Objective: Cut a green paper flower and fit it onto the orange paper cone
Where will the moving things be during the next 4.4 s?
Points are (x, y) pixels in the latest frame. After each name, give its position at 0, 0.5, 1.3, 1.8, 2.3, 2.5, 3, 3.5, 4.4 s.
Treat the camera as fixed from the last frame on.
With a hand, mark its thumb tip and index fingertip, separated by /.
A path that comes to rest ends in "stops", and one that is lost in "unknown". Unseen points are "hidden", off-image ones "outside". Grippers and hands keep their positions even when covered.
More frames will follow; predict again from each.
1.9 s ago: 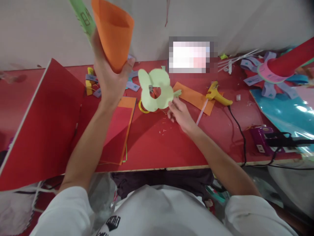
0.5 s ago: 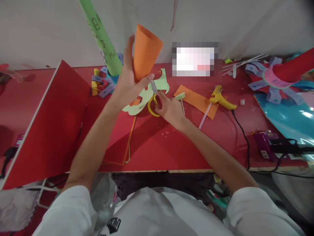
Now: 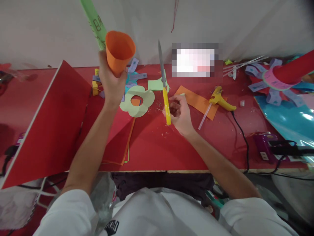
orange paper cone: (119, 54) (148, 104) (148, 102) (146, 80) (137, 21) (129, 5) outside outside (138, 3)
scissors with yellow and red handles: (164, 87) (176, 100) (178, 106) (187, 98) (179, 110) (174, 114) (171, 118) stops
left hand: (131, 67)/(117, 55) (152, 105)/(145, 94) (139, 88)/(143, 85) (152, 81)/(153, 86) (137, 19)/(149, 24) (146, 12)/(146, 23) (157, 12)/(146, 16) (165, 22)/(147, 19) (143, 4)/(153, 20)
right hand: (162, 111)/(170, 100) (160, 111)/(173, 112) (166, 116)/(174, 114) (171, 114)/(174, 117) (179, 124)/(171, 122) (174, 129)/(169, 128) (169, 133)/(168, 132) (166, 131)/(170, 130) (164, 129)/(172, 131)

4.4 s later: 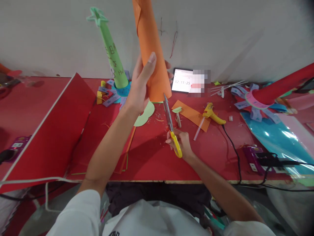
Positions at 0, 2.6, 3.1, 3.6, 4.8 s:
orange paper cone: (152, 49) hidden hidden (141, 50) (147, 52)

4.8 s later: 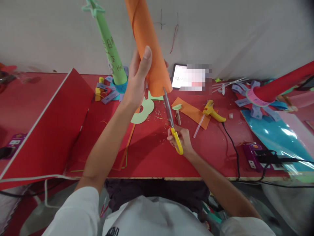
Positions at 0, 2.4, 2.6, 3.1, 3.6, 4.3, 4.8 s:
orange paper cone: (149, 45) (148, 52) (147, 53) (143, 52) (145, 53) stops
left hand: (148, 40)/(156, 44) (146, 49)/(152, 50) (151, 57)/(154, 52) (149, 54)/(145, 31) (154, 60)/(154, 46) (152, 64)/(150, 41) (151, 59)/(149, 50)

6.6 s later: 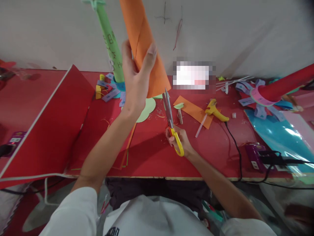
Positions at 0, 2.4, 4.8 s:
left hand: (144, 38)/(133, 40) (134, 47)/(127, 42) (139, 41)/(130, 36)

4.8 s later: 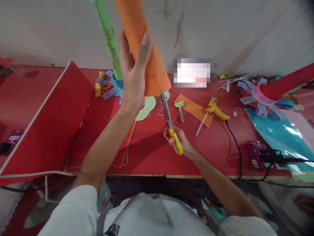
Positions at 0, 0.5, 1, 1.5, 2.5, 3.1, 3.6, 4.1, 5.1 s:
left hand: (137, 34)/(128, 29) (146, 37)/(145, 30) (151, 37)/(148, 30) (156, 36)/(151, 34) (152, 41)/(148, 41) (154, 37)/(150, 43) (155, 35)/(158, 39) (155, 36)/(149, 36) (153, 36)/(157, 41)

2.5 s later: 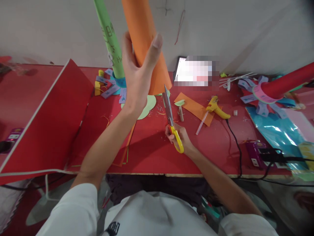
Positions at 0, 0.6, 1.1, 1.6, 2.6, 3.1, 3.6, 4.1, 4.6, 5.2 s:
orange paper cone: (145, 41) (145, 41) (149, 38) (147, 37) (149, 39) (145, 39) (147, 41) (147, 41) (148, 40) (152, 39)
left hand: (156, 36)/(152, 37) (158, 32)/(154, 39) (159, 30)/(161, 34) (159, 31)/(153, 31) (157, 31)/(160, 37) (157, 31)/(154, 35) (162, 38)/(158, 35) (166, 42)/(160, 34) (166, 41)/(159, 37) unknown

